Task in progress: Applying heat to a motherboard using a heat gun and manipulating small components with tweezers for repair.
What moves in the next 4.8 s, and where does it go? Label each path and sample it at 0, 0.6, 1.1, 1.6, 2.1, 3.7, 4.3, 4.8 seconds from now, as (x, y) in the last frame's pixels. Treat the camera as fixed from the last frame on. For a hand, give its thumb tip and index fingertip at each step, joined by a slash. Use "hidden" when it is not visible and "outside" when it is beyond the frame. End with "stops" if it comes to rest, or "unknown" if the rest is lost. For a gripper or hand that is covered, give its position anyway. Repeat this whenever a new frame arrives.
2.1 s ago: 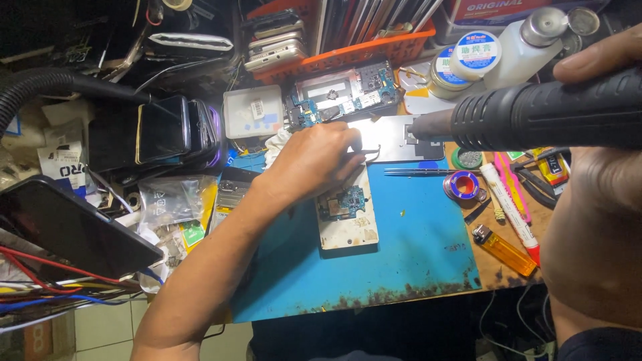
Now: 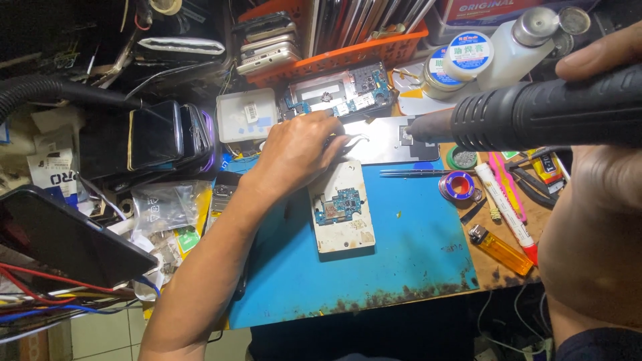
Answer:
black heat gun: (547, 114) (522, 132) (537, 127) (515, 135) (623, 90) outside hidden hidden
curved-tip metal tweezers: (341, 138) (336, 142) (348, 142) (355, 142) (346, 144) (333, 157) (332, 155) (337, 151)
left hand: (346, 139)/(334, 137) (343, 147)/(326, 145) (349, 145)/(343, 142) (354, 144)/(344, 146) (346, 147)/(340, 144) (334, 166)/(331, 155) (334, 162)/(333, 151) (337, 157)/(334, 146)
right hand: outside/(567, 74) (500, 103)/(494, 120) (477, 125)/(487, 109) (439, 135)/(452, 122) outside outside unknown

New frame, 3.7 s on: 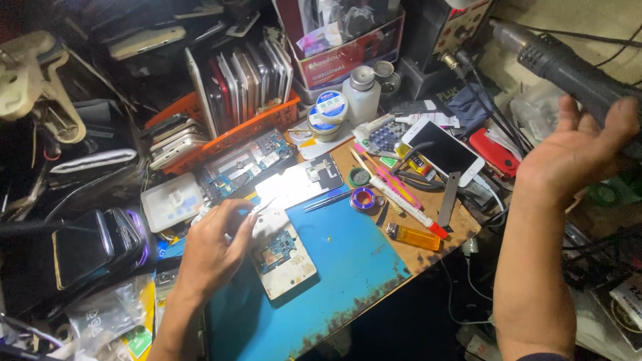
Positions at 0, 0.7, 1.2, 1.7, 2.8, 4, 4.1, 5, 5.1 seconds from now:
straight metal tweezers: (328, 201) (328, 201) (328, 201) (328, 201) (303, 171) (306, 182) stops
left hand: (255, 219)/(252, 210) (256, 215)/(253, 207) (257, 210)/(253, 202) (253, 206)/(249, 198) (249, 209)/(252, 200) stops

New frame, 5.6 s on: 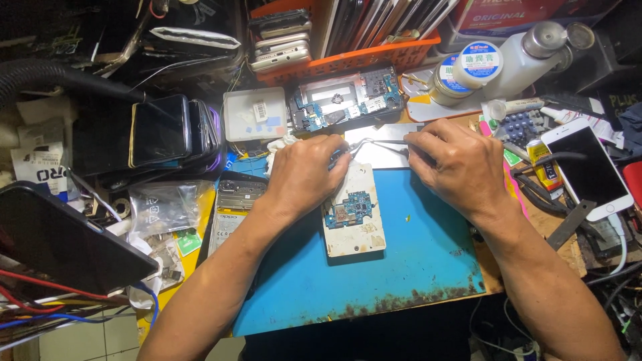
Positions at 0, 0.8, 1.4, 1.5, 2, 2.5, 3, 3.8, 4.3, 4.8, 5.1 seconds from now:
curved-tip metal tweezers: (345, 149) (328, 138) (311, 192) (312, 193) (318, 200) stops
straight metal tweezers: (405, 146) (408, 140) (390, 188) (389, 189) stops
left hand: (346, 153)/(344, 148) (332, 143)/(332, 133) (307, 197)/(310, 188) (309, 199)/(311, 191) (314, 205)/(318, 198) (314, 204)/(316, 198) stops
right hand: (408, 143)/(409, 140) (416, 141)/(414, 137) (392, 184)/(397, 178) (390, 186)/(395, 181) (386, 183)/(394, 182) (388, 181)/(395, 183) (387, 180)/(394, 181) (386, 185)/(392, 183) stops

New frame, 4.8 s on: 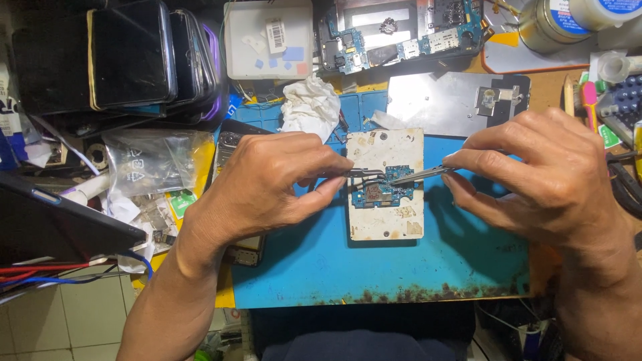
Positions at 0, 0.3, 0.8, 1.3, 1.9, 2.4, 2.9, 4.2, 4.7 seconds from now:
curved-tip metal tweezers: (350, 173) (349, 173) (349, 173) (349, 172) (347, 163) (349, 161) (347, 156) (394, 114) (390, 115)
straight metal tweezers: (436, 171) (437, 173) (436, 175) (441, 168) (477, 124) (478, 122) (484, 118) stops
left hand: (339, 179)/(343, 171) (340, 179)/(342, 170) (339, 178)/(343, 170) (340, 177)/(342, 170) (338, 168)/(342, 162) (340, 168)/(342, 161) (337, 163)/(341, 154) (394, 124)/(397, 114) (392, 126)/(393, 114)
right hand: (438, 166)/(450, 163) (439, 167)/(451, 162) (437, 170)/(452, 166) (446, 162)/(458, 161) (485, 119)/(499, 121) (485, 120)/(500, 117) (494, 117)/(504, 112) (484, 119)/(498, 108) (489, 115)/(500, 107)

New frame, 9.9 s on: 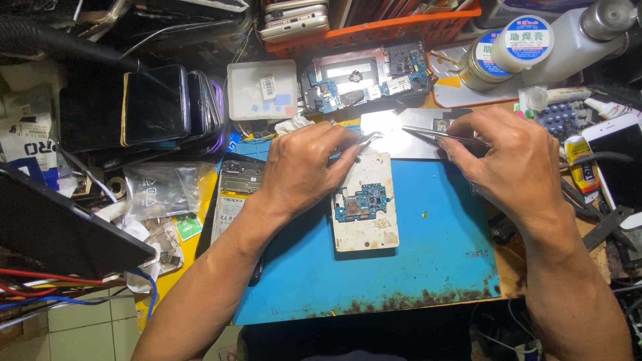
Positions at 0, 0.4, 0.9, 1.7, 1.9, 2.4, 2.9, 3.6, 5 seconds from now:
curved-tip metal tweezers: (356, 142) (357, 142) (356, 142) (354, 137) (342, 129) (328, 162) (327, 186) (327, 183) (325, 161)
straight metal tweezers: (441, 136) (437, 140) (427, 150) (426, 158) (425, 143) (423, 153) (405, 192) (399, 191) (434, 150)
left hand: (360, 146)/(351, 143) (360, 147)/(350, 143) (360, 147)/(350, 142) (355, 141)/(345, 139) (346, 137)/(342, 128) (322, 169)/(323, 160) (327, 192)/(328, 185) (328, 188)/(325, 181) (320, 167)/(320, 161)
right hand: (443, 139)/(454, 135) (440, 141)/(446, 138) (434, 163)/(445, 156) (434, 172)/(441, 158) (428, 161)/(428, 135) (431, 159)/(427, 152) (409, 196)/(410, 187) (404, 189)/(412, 188) (437, 153)/(442, 146)

